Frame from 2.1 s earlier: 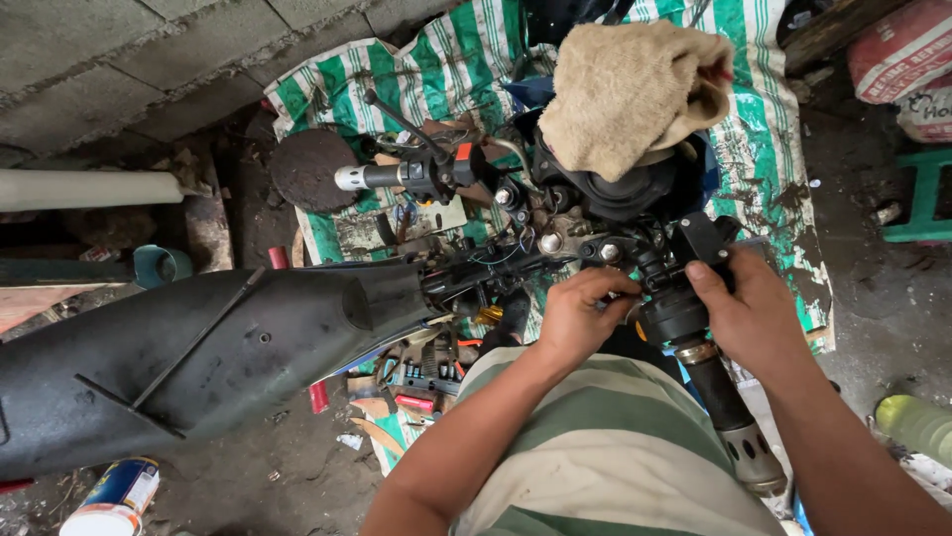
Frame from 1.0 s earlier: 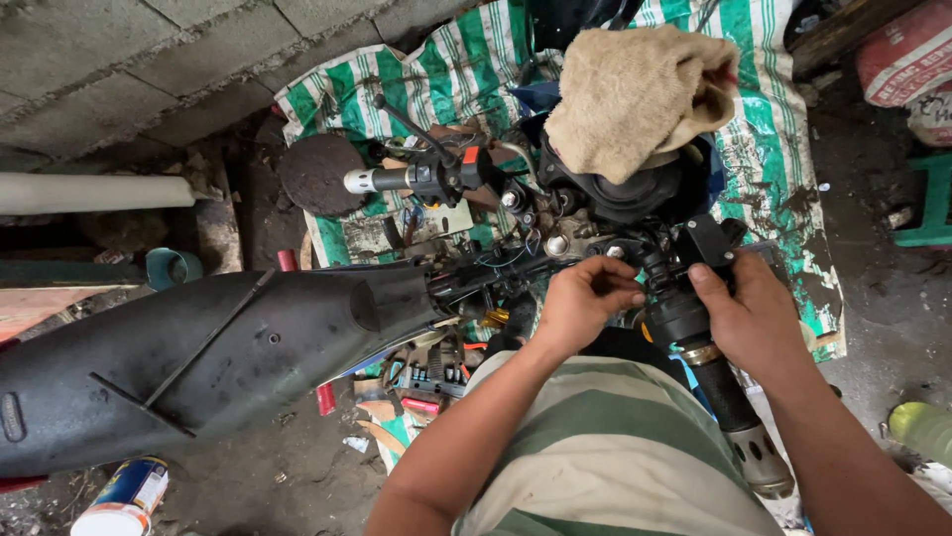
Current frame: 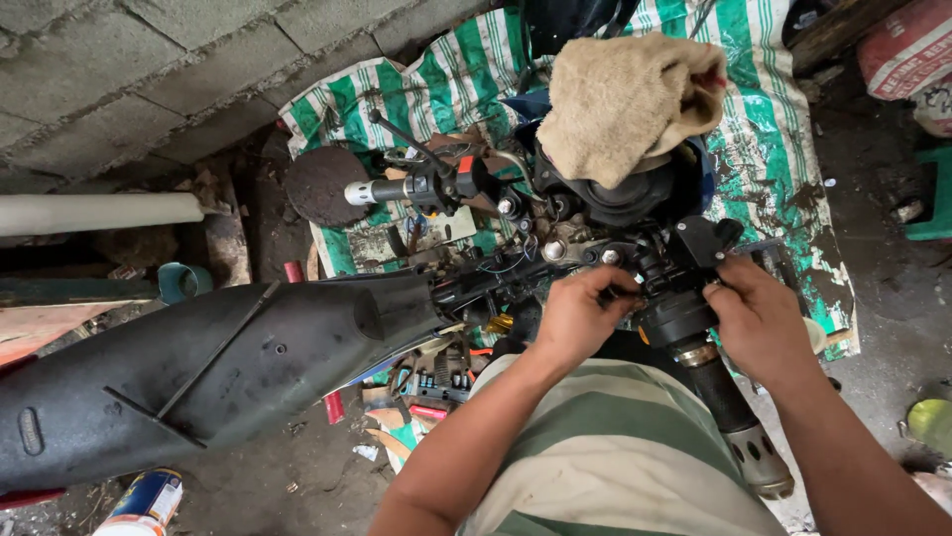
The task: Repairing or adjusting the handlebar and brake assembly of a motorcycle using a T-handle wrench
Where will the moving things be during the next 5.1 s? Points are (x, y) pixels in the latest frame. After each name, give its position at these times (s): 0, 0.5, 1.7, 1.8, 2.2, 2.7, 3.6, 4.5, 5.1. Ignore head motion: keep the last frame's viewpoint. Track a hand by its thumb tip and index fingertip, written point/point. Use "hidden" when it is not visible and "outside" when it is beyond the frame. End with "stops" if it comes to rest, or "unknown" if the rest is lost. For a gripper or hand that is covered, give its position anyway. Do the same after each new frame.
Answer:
left hand: (636, 303)/(634, 289) (629, 304)/(635, 290) (605, 295)/(597, 281) (625, 300)/(620, 290) (641, 296)/(644, 290) (647, 295)/(644, 289) (643, 298)/(643, 288) (640, 295)/(636, 273) (642, 297)/(647, 279)
right hand: (713, 288)/(711, 296) (713, 287)/(710, 289) (710, 289)/(713, 299) (710, 289)/(708, 295) (709, 288)/(705, 294) (708, 289)/(707, 297) (708, 289)/(702, 293) (697, 292)/(692, 278) (699, 289)/(692, 275)

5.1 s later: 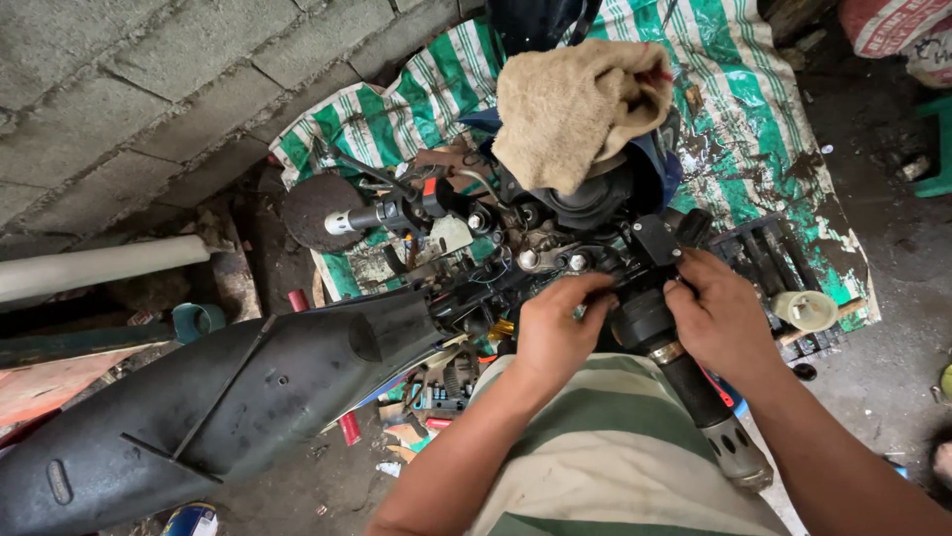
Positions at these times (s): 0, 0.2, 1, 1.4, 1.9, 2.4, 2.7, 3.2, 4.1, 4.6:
black brake master cylinder: (654, 241) (654, 241) (658, 243) (655, 245) (654, 244) (655, 244) (655, 246) (653, 247) (650, 258) (651, 262)
left hand: (611, 298)/(613, 280) (613, 301)/(622, 287) (605, 297)/(607, 288) (600, 296)/(599, 282) (604, 294)/(612, 279) (609, 297)/(609, 273) (608, 296)/(614, 287) (605, 296)/(611, 283) (610, 306)/(602, 297) (608, 305)/(604, 290)
right hand: (670, 283)/(664, 269) (669, 283)/(664, 271) (673, 288)/(675, 278) (673, 286)/(664, 270) (673, 285)/(665, 267) (672, 285)/(665, 270) (672, 289)/(670, 280) (710, 314)/(679, 267) (702, 314)/(670, 276) (699, 316)/(671, 277)

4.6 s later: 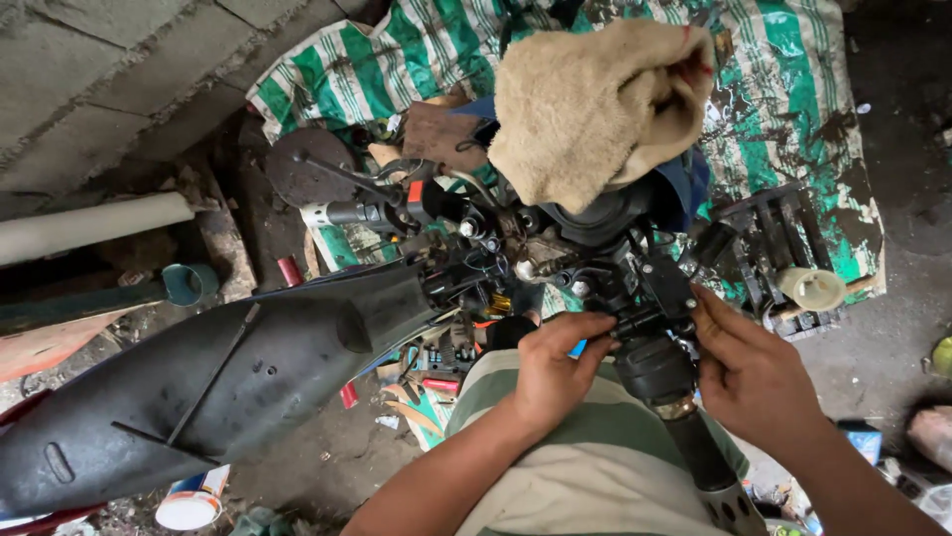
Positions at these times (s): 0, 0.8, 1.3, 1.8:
black brake master cylinder: (665, 286) (658, 310) stops
left hand: (613, 335)/(611, 321) (616, 355)/(605, 340) (621, 359)/(587, 324) (623, 351)/(591, 316)
right hand: (713, 351)/(686, 307) (740, 356)/(686, 307) (732, 354)/(687, 312) (732, 367)/(687, 313)

